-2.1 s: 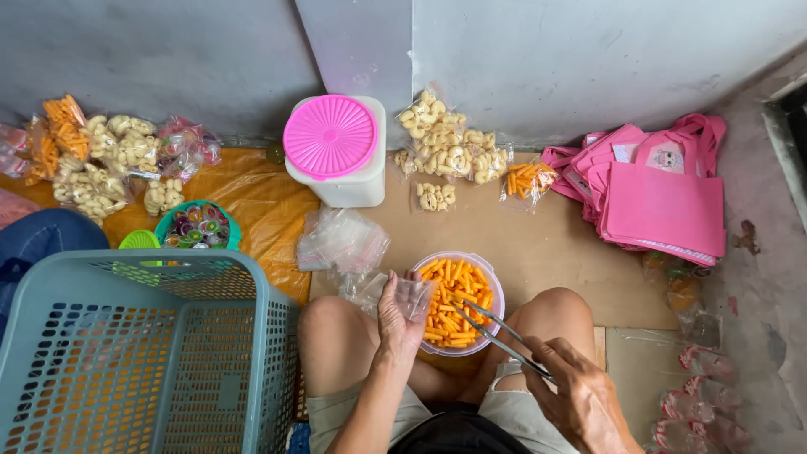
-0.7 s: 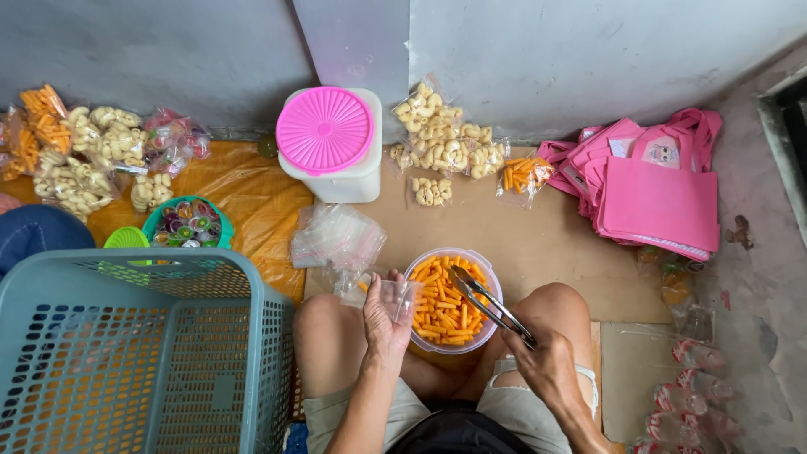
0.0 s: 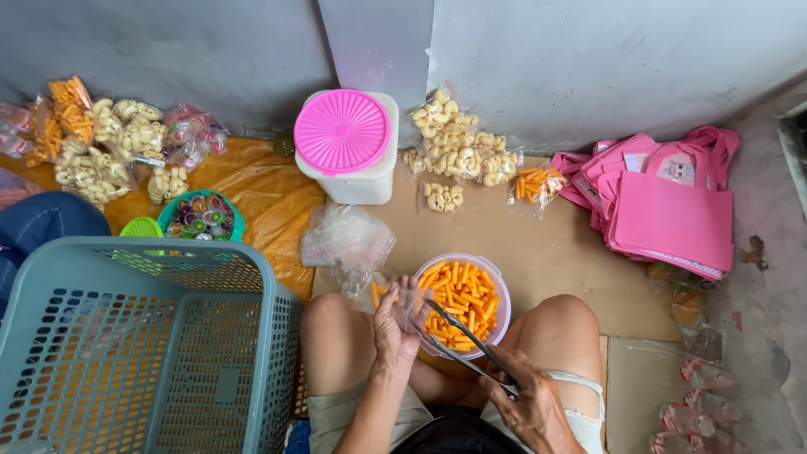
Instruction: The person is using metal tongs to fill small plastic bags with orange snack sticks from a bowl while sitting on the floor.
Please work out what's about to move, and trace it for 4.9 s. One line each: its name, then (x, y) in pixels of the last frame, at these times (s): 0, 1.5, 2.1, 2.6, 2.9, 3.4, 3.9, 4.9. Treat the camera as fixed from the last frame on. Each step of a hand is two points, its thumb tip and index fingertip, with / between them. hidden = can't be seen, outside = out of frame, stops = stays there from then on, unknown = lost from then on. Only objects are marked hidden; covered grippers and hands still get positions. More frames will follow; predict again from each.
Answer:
metal tongs: (464, 347) (479, 350) (504, 371) (508, 362) (475, 343) (497, 347) (463, 334) (490, 355)
small clear plastic bag: (396, 300) (402, 297) (402, 303) (408, 298) (430, 301) (377, 303) (380, 306) (429, 314)
left hand: (395, 286)/(392, 278) (400, 283)/(400, 277) (394, 288)/(393, 283) (404, 284)/(404, 281) (434, 303)/(440, 289) (372, 291)/(374, 286) (385, 297)/(390, 288) (407, 298)/(399, 284)
right hand: (487, 385)/(485, 349) (495, 386)/(495, 348) (516, 398)/(521, 375) (534, 397)/(531, 371) (489, 375)/(486, 341) (514, 377)/(515, 357) (487, 359)/(480, 334) (511, 393)/(512, 359)

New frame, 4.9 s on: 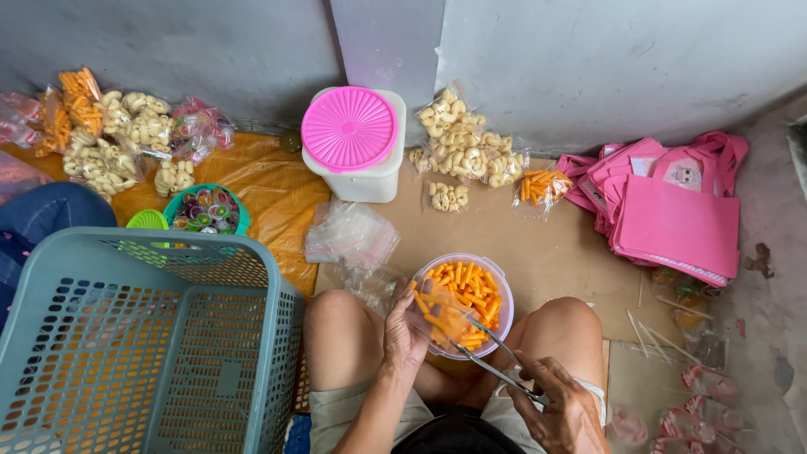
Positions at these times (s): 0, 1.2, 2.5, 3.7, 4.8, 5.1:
metal tongs: (494, 354) (519, 338) (470, 348) (461, 343) (470, 326) (466, 322)
small clear plastic bag: (432, 311) (396, 303) (420, 306) (417, 300) (377, 304) (375, 301)
left hand: (412, 295)/(403, 281) (384, 291)/(388, 281) (423, 303)/(429, 283) (392, 319)/(433, 283) (362, 298)/(398, 287) (381, 296)/(389, 286)
right hand: (515, 393)/(516, 359) (535, 368)/(538, 340) (484, 383)/(488, 351) (496, 369)/(483, 373) (493, 352)/(486, 327) (486, 344)/(478, 316)

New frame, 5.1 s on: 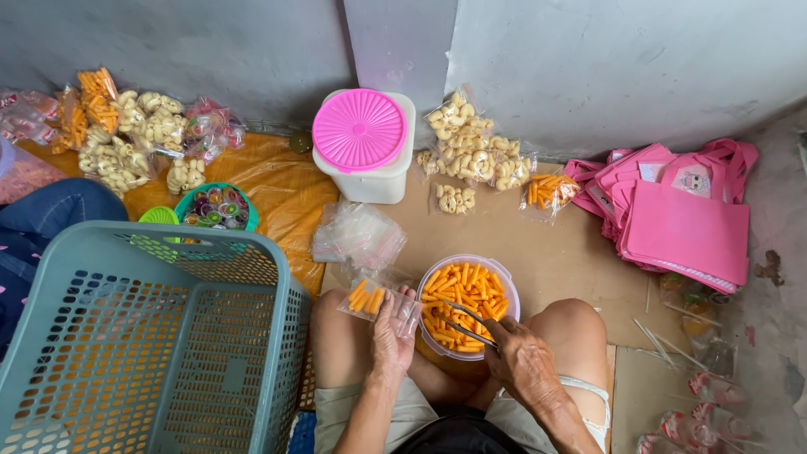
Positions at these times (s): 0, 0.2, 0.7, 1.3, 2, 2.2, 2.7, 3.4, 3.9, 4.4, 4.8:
metal tongs: (473, 325) (473, 325) (464, 320) (475, 329) (490, 347) (485, 332) (481, 337) (489, 332) (480, 321) (483, 349) (480, 337)
right hand: (492, 348)/(485, 321) (491, 346)/(487, 322) (491, 342)/(481, 318) (499, 353)/(493, 331) (511, 383)/(509, 349) (504, 354)/(500, 330) (504, 365)/(496, 339) (508, 357)/(506, 330) (499, 341)/(495, 321) (504, 377)/(502, 352) (503, 372)/(504, 340)

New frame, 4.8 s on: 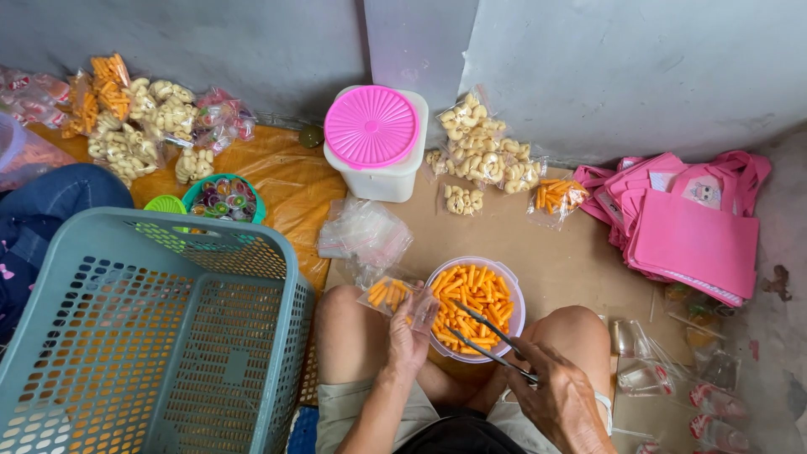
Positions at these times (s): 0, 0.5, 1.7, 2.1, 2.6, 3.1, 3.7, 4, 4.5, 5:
metal tongs: (490, 339) (504, 328) (490, 308) (504, 340) (473, 347) (493, 367) (515, 334) (514, 330) (509, 328) (505, 330)
small clear plastic bag: (398, 299) (406, 300) (401, 300) (395, 298) (409, 303) (410, 297) (420, 304) stops
left hand: (409, 296)/(417, 284) (418, 298)/(425, 288) (415, 300)/(423, 287) (403, 296)/(413, 284) (404, 297)/(425, 286) (420, 306)/(427, 290) (425, 316)/(434, 292) (425, 316)/(438, 291) (402, 300)/(431, 287) (413, 308)/(432, 289)
right hand: (513, 375)/(515, 343) (520, 351)/(523, 342) (519, 333)/(510, 309) (525, 370)/(522, 343) (495, 388)/(497, 351) (520, 408)/(517, 382) (536, 374)/(535, 349) (533, 370)/(533, 347) stops

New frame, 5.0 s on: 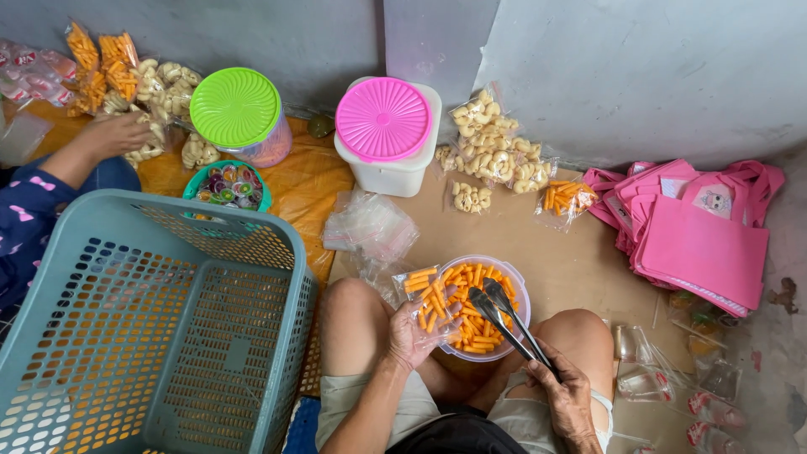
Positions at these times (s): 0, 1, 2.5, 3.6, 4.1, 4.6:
small clear plastic bag: (429, 299) (426, 298) (427, 299) (426, 297) (419, 293) (405, 289)
left hand: (420, 302)/(439, 284) (420, 301)/(437, 281) (421, 301)/(437, 283) (420, 301)/(436, 281) (415, 298)/(432, 280) (404, 288)/(408, 278)
right hand: (532, 368)/(534, 344) (531, 369)/(532, 344) (530, 369)/(530, 344) (530, 368)/(530, 344) (536, 366)/(539, 343) (518, 346)/(515, 321)

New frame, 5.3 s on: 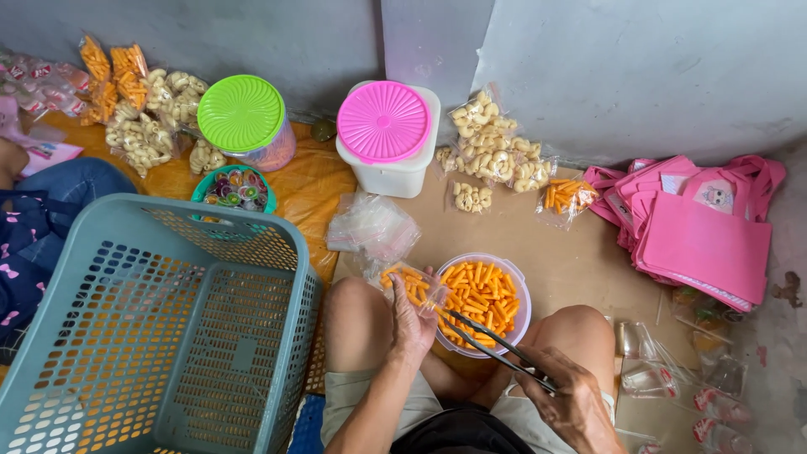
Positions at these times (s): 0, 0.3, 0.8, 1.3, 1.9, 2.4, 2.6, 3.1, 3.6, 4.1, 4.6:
metal tongs: (497, 348) (489, 332) (485, 311) (506, 333) (487, 302) (487, 299) (481, 296) (475, 323) (479, 304) (467, 294) (464, 293)
small clear plastic bag: (414, 288) (407, 289) (402, 288) stops
right hand: (520, 381)/(514, 357) (513, 368)/(515, 338) (498, 335)/(510, 322) (525, 361)/(524, 343) (515, 326)/(503, 301) (513, 324)/(504, 301) (507, 310)/(499, 297) (508, 352)/(496, 325) (510, 332)/(500, 307) (498, 313)/(486, 296) (495, 315)/(484, 298)

